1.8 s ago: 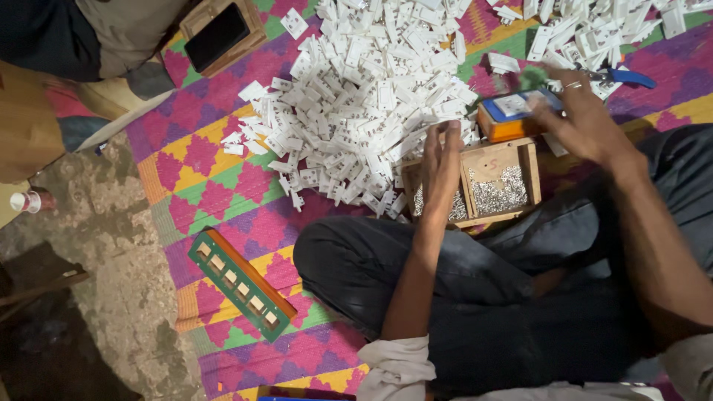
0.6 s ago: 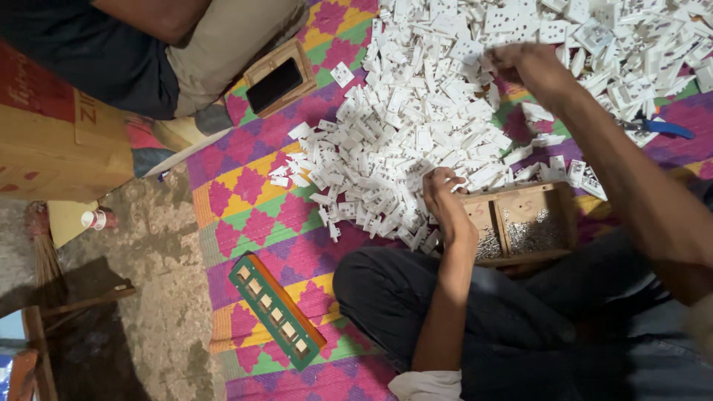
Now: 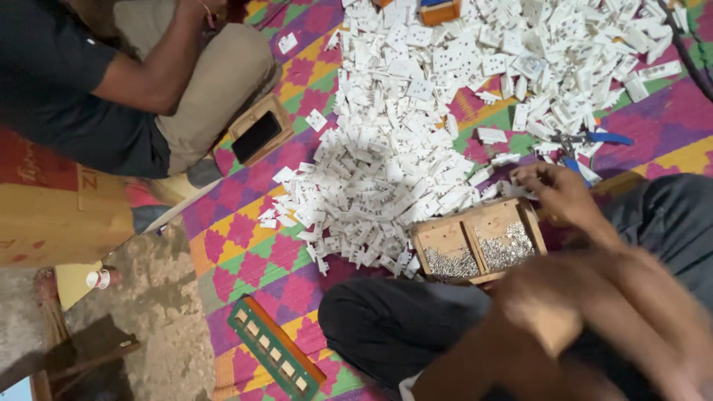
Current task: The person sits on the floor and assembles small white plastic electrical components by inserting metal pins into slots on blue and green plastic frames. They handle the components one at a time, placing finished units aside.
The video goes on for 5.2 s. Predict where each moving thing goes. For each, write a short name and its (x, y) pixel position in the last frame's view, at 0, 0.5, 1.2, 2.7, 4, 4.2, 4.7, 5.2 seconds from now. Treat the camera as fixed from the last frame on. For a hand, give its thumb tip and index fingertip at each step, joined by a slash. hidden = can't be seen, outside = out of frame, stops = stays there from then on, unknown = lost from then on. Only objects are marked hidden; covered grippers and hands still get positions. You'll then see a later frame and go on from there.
left hand: (556, 281)/(579, 277) (650, 331)/(678, 299) (360, 42)/outside (492, 214)/(495, 193) (481, 226)/(487, 195) (478, 231)/(485, 196) stops
right hand: (526, 178)/(520, 176) (518, 183)/(515, 180) (507, 185)/(506, 181) (511, 190)/(512, 190) (505, 200)/(502, 189) stops

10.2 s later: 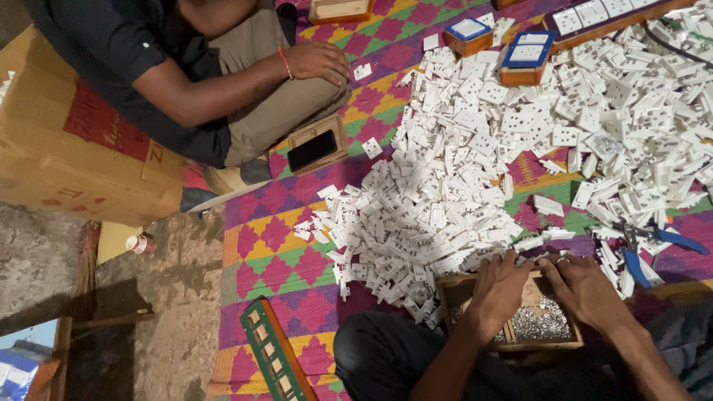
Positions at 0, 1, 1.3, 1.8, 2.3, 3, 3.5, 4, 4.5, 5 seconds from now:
left hand: (504, 292)/(529, 263) (535, 283)/(527, 247) (527, 16)/outside (498, 15)/(473, 31) (452, 263)/(439, 254) (488, 387)/(465, 356) (494, 393)/(480, 368) (493, 385)/(487, 370) stops
right hand: (558, 283)/(542, 258) (551, 269)/(546, 264) (554, 264)/(539, 244) (557, 256)/(557, 257) (617, 243)/(611, 233) (652, 351)/(633, 320) (404, 129)/(407, 122) (506, 247)/(488, 247) (450, 24)/(461, 37) (499, 189)/(535, 136)

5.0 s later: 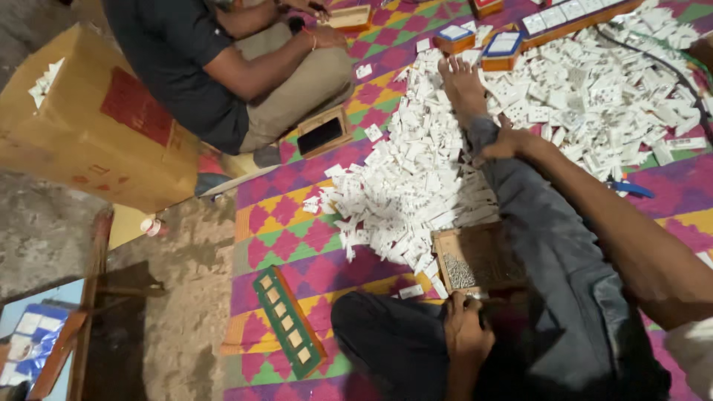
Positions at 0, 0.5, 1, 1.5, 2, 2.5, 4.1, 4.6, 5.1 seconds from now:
blue and orange switch box: (501, 50) (501, 50) (501, 50) (501, 50) (501, 50) (501, 50) (501, 50) (501, 50) (477, 52)
long green plastic frame: (286, 322) (286, 322) (286, 322) (286, 322) (286, 322) (286, 322) (312, 331) (326, 347) (331, 338)
long orange wooden base: (300, 315) (300, 315) (300, 315) (300, 315) (300, 315) (300, 315) (325, 329) (332, 331) (334, 318)
left hand: (485, 320)/(480, 307) (451, 211)/(439, 199) (512, 189)/(505, 170) (503, 242)/(493, 225) (423, 327)/(419, 324) (446, 327)/(441, 321) (326, 332)/(290, 334) (339, 347)/(306, 345) (345, 351)/(311, 341)
right hand: (480, 163)/(509, 118) (478, 167)/(506, 128) (522, 174)/(521, 156) (552, 206)/(543, 190) (564, 203)/(551, 193) (561, 210)/(548, 197) unknown

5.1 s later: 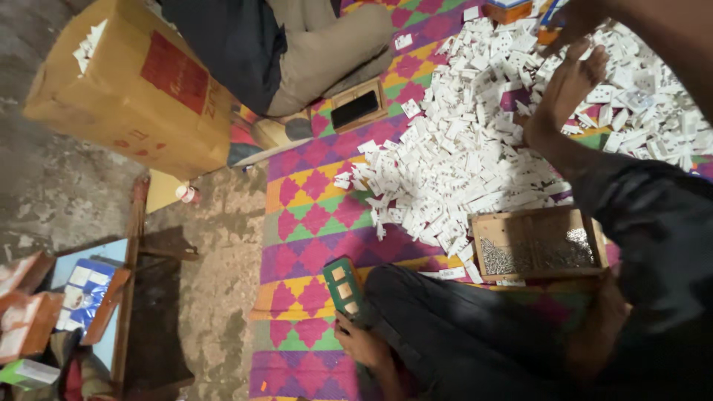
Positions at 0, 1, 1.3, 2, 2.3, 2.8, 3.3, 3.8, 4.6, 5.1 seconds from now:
blue and orange switch box: (550, 22) (566, 21) stops
wooden two-compartment tray of screws: (537, 243) (537, 243) (549, 248) (547, 248) (547, 250) (550, 252) (550, 252) stops
left hand: (365, 324)/(334, 311) (366, 319)/(333, 311) (365, 317)/(333, 310) (367, 318)/(332, 311) (368, 318)/(333, 311) (376, 314)/(333, 312) stops
right hand: (562, 48)/(587, 40) (632, 264)/(626, 241) (634, 314)/(571, 290) (606, 312)/(578, 291) (608, 312)/(581, 292) (606, 308)/(577, 288) (610, 306)/(592, 284) (612, 308)/(596, 286) (625, 292)/(601, 261) (618, 294)/(600, 268)

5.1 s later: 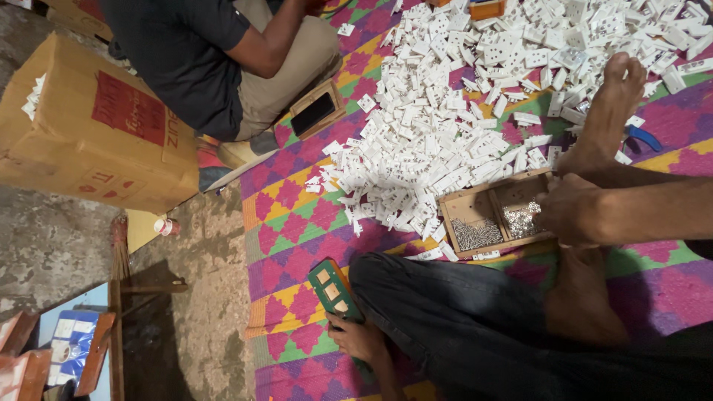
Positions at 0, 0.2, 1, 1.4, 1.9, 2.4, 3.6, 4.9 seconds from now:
long green plastic frame: (344, 311) (345, 312) (342, 311) (349, 314) (344, 307) (339, 295) (336, 281) (520, 117)
long orange wooden base: (346, 288) (347, 290) (343, 285) (354, 298) (348, 286) (354, 289) (346, 262) (343, 273)
wooden two-compartment tray of screws: (501, 214) (501, 214) (501, 215) (502, 213) (502, 213) (529, 212) (499, 219) (496, 200)
left hand: (365, 308)/(324, 315) (365, 307)/(324, 316) (361, 306)/(323, 317) (361, 305)/(327, 318) (354, 307)/(324, 312) (356, 287)/(331, 285) (344, 294)/(338, 288) (475, 164)/(458, 124)
right hand: (569, 244)/(551, 223) (567, 244)/(551, 223) (567, 239)/(555, 217) (568, 237)/(563, 216) (574, 245)/(573, 224) (602, 266)/(583, 230) (541, 210)/(542, 201) (532, 132)/(531, 138)

